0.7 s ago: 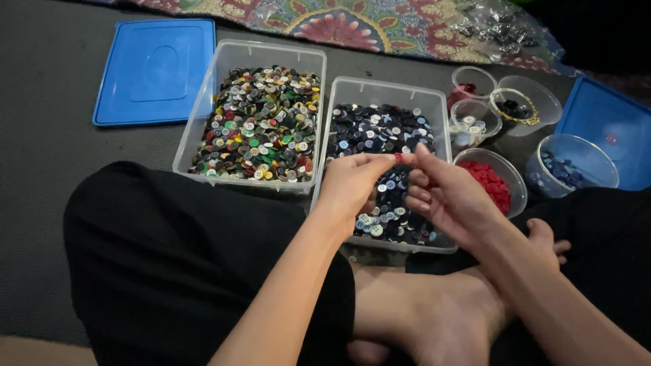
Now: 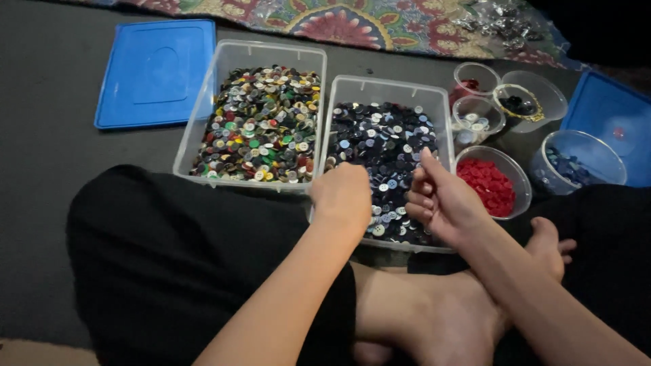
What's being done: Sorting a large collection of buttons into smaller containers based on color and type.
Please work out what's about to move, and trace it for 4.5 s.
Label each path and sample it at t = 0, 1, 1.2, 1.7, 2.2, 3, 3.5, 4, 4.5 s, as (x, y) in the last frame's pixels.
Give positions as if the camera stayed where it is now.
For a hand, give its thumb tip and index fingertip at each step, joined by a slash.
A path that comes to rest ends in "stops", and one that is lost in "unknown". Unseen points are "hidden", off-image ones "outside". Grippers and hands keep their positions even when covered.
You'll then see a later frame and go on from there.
left hand: (351, 198)/(352, 195) (355, 173)/(348, 183) (344, 197)/(341, 197) (359, 197)/(348, 199) (333, 131)/(345, 152) (344, 194)/(346, 203) (343, 199)/(342, 203) (317, 146)/(316, 162) (347, 200)/(345, 205)
right hand: (427, 148)/(417, 176) (412, 154)/(412, 166) (435, 145)/(431, 165) (426, 147)/(408, 158) (357, 206)/(356, 213) (360, 227)/(357, 224) (363, 233)/(357, 229) (362, 226)/(353, 223) (392, 177)/(389, 178)

